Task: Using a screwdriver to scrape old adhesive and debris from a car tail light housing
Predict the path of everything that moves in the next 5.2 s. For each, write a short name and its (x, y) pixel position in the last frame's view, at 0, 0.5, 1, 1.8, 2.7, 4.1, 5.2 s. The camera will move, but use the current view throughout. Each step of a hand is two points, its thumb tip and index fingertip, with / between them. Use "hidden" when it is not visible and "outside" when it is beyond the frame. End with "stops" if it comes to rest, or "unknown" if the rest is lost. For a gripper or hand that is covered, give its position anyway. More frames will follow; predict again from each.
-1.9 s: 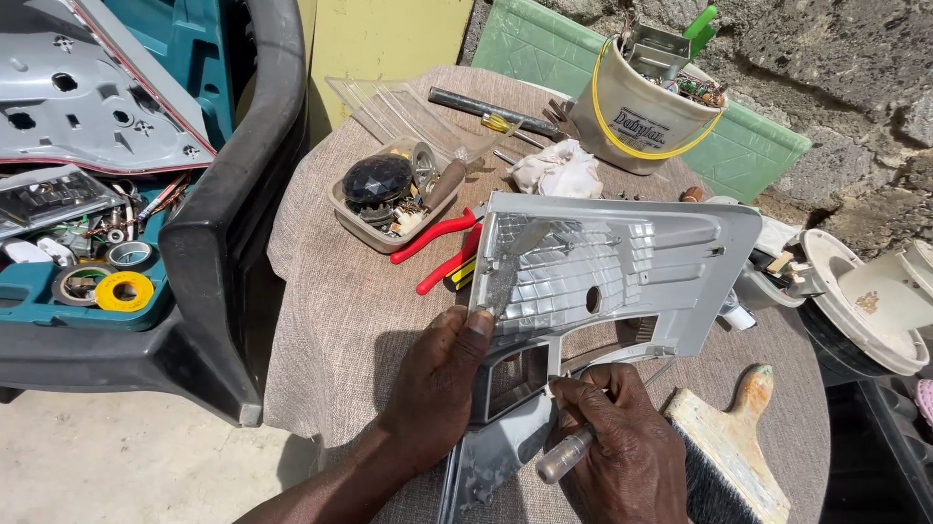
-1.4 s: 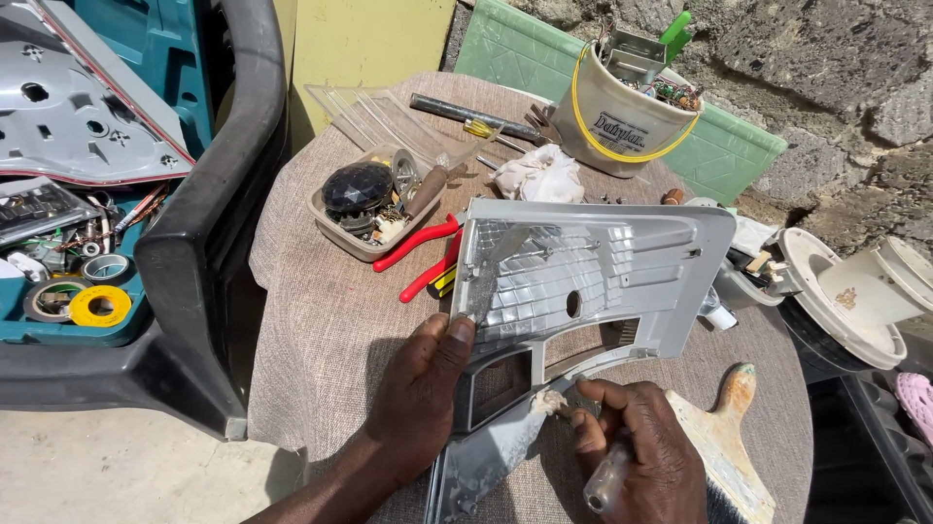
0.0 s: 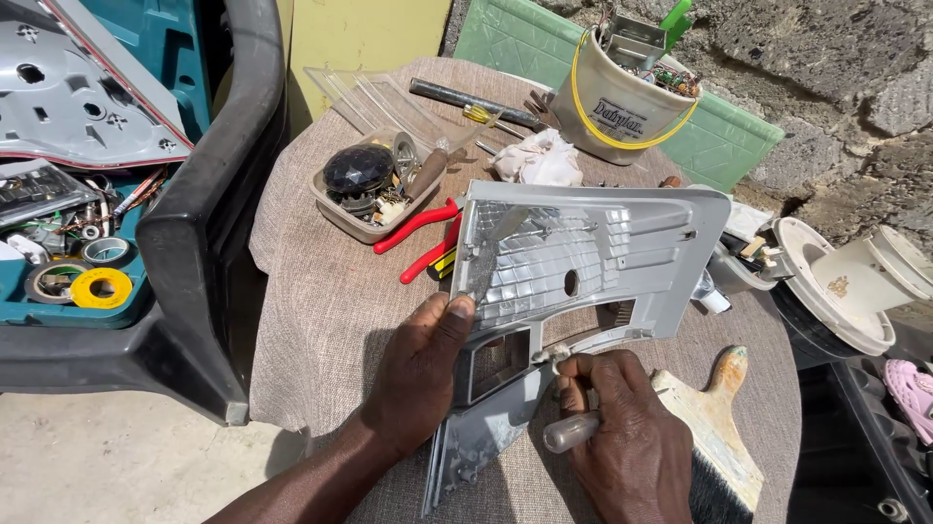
gray tail light housing: (564, 282) (563, 282) (565, 280) (547, 290) (528, 321) (545, 299) (542, 316)
clear-handled screwdriver: (570, 425) (589, 425) (711, 456) (600, 431) (581, 407) (757, 430) (719, 399)
left hand: (465, 301)/(473, 298) (464, 300)/(463, 345) (466, 299)/(479, 327) (503, 328)/(460, 297) (480, 430)/(414, 417) (546, 390)/(552, 408) (543, 343)/(486, 239)
right hand: (568, 384)/(562, 377) (557, 386)/(549, 359) (640, 406)/(634, 384) (605, 441)/(605, 425) (589, 425)/(564, 419) (763, 417)/(697, 433) (680, 343)/(666, 404)

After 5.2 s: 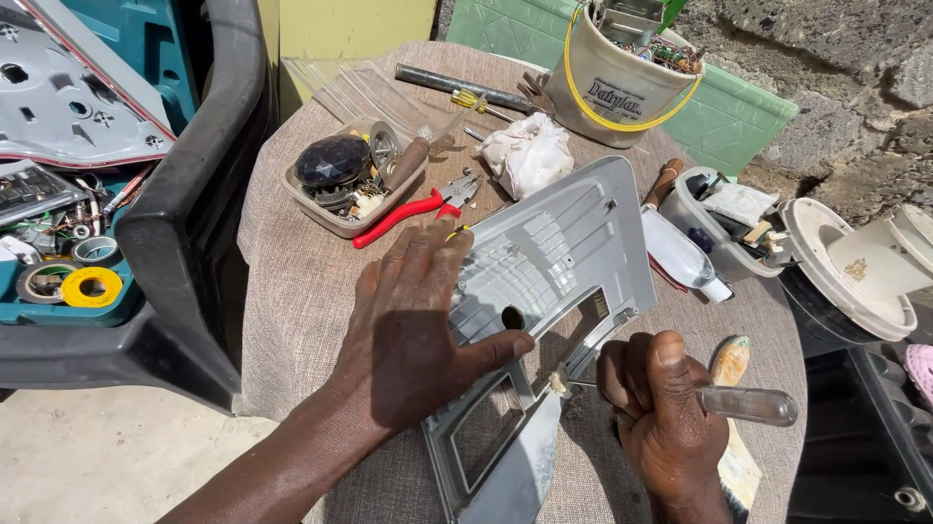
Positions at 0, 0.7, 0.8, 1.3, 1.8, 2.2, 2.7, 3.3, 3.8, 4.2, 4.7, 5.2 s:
gray tail light housing: (522, 313) (514, 322) (515, 325) (551, 330) (544, 328) (544, 334) (538, 332) (537, 337) (521, 341) (533, 316) (537, 305) (542, 306)
clear-handled screwdriver: (707, 400) (712, 423) (708, 425) (719, 437) (721, 403) (708, 416) (748, 422) (766, 433) (745, 435) (724, 444) (802, 463) (760, 454)
left hand: (523, 341)/(463, 233) (390, 285)/(372, 269) (394, 294)/(384, 286) (441, 260)/(451, 254) (446, 248)/(443, 277) (444, 254)/(441, 283) (436, 252)/(438, 279) (437, 254)/(433, 251) (406, 314)/(377, 333) (537, 422)/(543, 426) (530, 426)/(531, 432) (537, 416)/(529, 441)
right hand: (665, 341)/(652, 405) (671, 358)/(651, 419) (668, 357)/(650, 419) (675, 367)/(653, 434) (687, 342)/(663, 406) (652, 374)/(643, 442) (721, 356)/(691, 422) (729, 358)/(704, 427) (698, 373)/(676, 437) (681, 380)/(657, 446) (792, 402)/(716, 471) (743, 405)/(675, 467)

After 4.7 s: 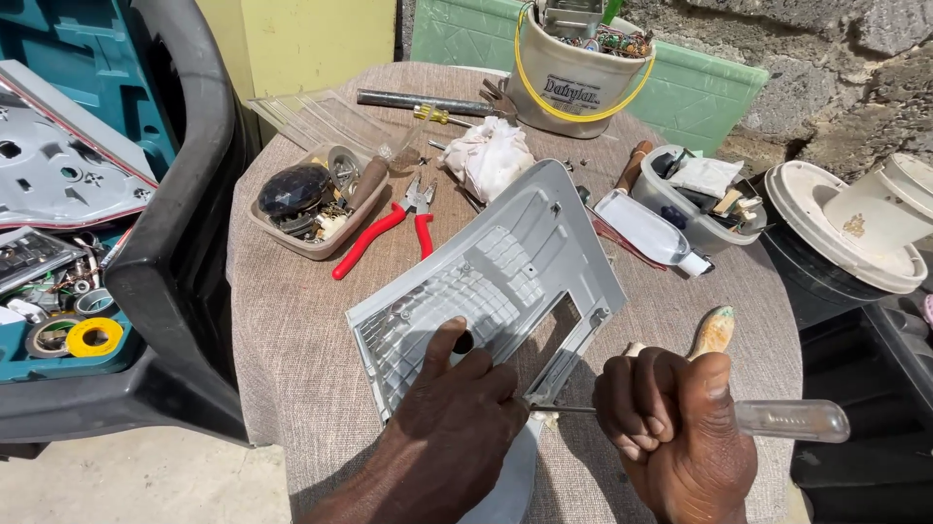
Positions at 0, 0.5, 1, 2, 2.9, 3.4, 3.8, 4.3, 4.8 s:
gray tail light housing: (499, 298) (499, 299) (489, 336) (503, 331) (489, 344) (483, 349) stops
clear-handled screwdriver: (729, 416) (697, 413) (649, 415) (693, 387) (621, 482) (605, 501) (588, 519) outside outside
left hand: (502, 416)/(505, 423) (504, 406)/(500, 431) (402, 385)/(305, 310) (378, 320)/(400, 358) (376, 323)/(371, 373) (369, 318)/(385, 364) (366, 328)/(379, 367) (369, 326)/(381, 368) (359, 332)/(372, 373)
right hand: (710, 358)/(657, 435) (674, 367)/(625, 437) (592, 365)/(591, 435) (669, 331)/(642, 403) (542, 426)/(554, 502) (474, 475)/outside (502, 478)/outside (500, 480)/outside (505, 476)/outside

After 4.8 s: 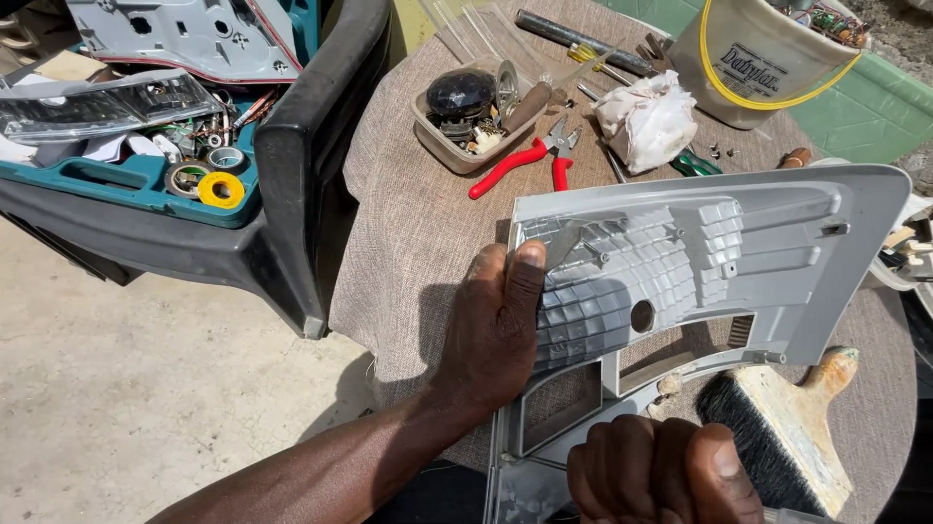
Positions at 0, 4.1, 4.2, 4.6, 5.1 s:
gray tail light housing: (656, 306) (674, 253) stops
clear-handled screwdriver: (784, 517) hidden hidden (606, 454) (689, 492)
left hand: (529, 251)/(520, 296) (566, 207)/(527, 206) (567, 210)/(527, 206) (564, 204)/(555, 219) (563, 214)/(515, 210)

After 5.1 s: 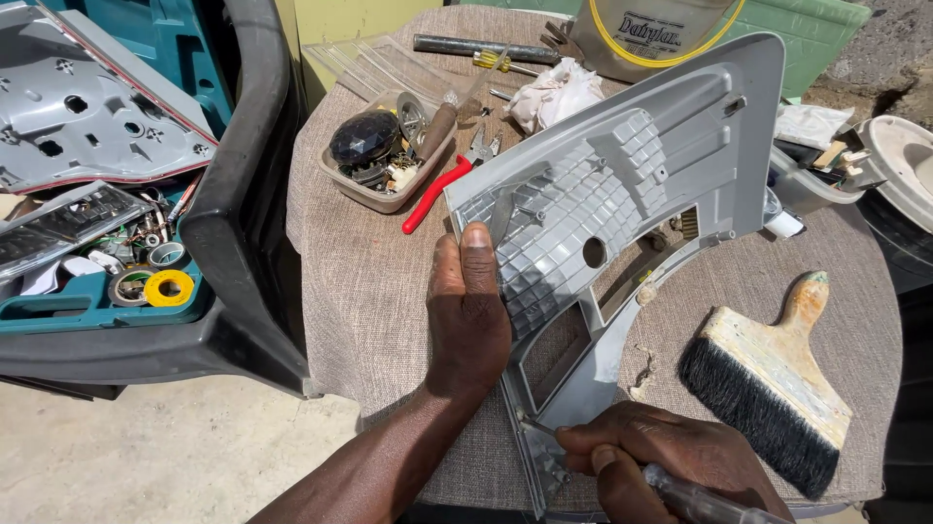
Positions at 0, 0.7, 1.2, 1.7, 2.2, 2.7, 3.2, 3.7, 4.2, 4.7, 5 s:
clear-handled screwdriver: (663, 480) (527, 412) (555, 453) (517, 408) (684, 386) (716, 382) (667, 406) (690, 381) (687, 376) (732, 364) (695, 373)
left hand: (476, 234)/(446, 233) (480, 232)/(494, 257) (471, 225)/(493, 263) (476, 233)/(493, 258) (474, 234)/(487, 268) (477, 234)/(489, 268) (477, 235)/(493, 269) (477, 234)/(492, 270) (476, 233)/(495, 268) (475, 232)/(497, 261) (476, 233)/(491, 269)
right hand: (596, 449)/(560, 458) (546, 473)/(538, 446) (552, 441)/(542, 427) (518, 466)/(509, 450) (602, 334)/(572, 350) (639, 335)/(603, 352) (580, 356)/(551, 377) (610, 330)/(580, 357) (603, 329)/(580, 358) (643, 330)/(603, 350) (609, 327)/(582, 353)

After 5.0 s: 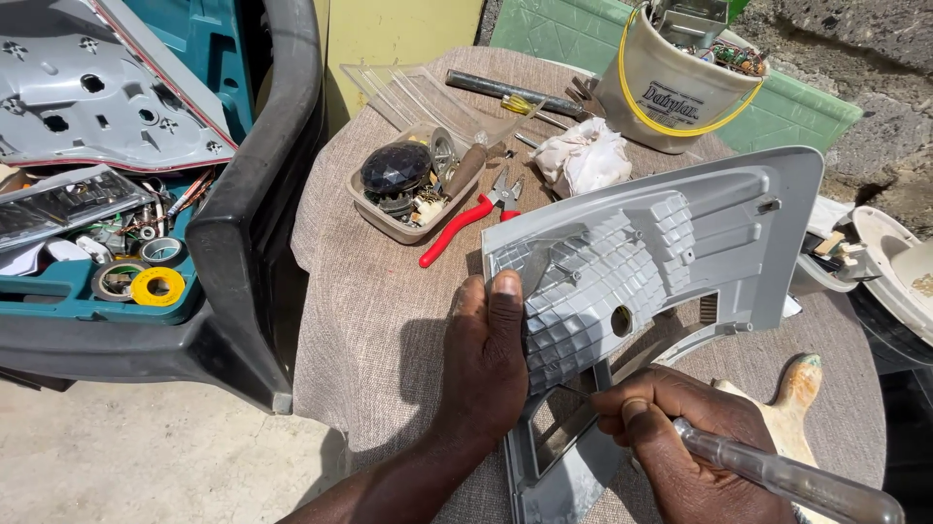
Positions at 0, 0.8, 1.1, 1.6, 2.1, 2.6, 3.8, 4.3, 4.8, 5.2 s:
clear-handled screwdriver: (714, 450) (709, 450) (709, 452) (717, 433) (719, 402) (748, 419) (725, 428) (718, 439) (761, 390) (793, 411)
left hand: (505, 278)/(512, 314) (503, 279)/(515, 318) (506, 277)/(520, 303) (505, 279)/(516, 321) (506, 277)/(516, 315) (505, 280)/(516, 313) (505, 279)/(516, 312) (506, 278)/(519, 312) (503, 277)/(512, 315) (507, 276)/(526, 295)
right hand: (630, 391)/(596, 412) (625, 394)/(584, 417) (611, 401)/(580, 416) (617, 403)/(582, 416) (629, 382)/(595, 407) (650, 377)/(612, 395) (620, 390)/(593, 416) (616, 397)/(586, 419) (675, 346)/(642, 360) (695, 381)/(668, 409)

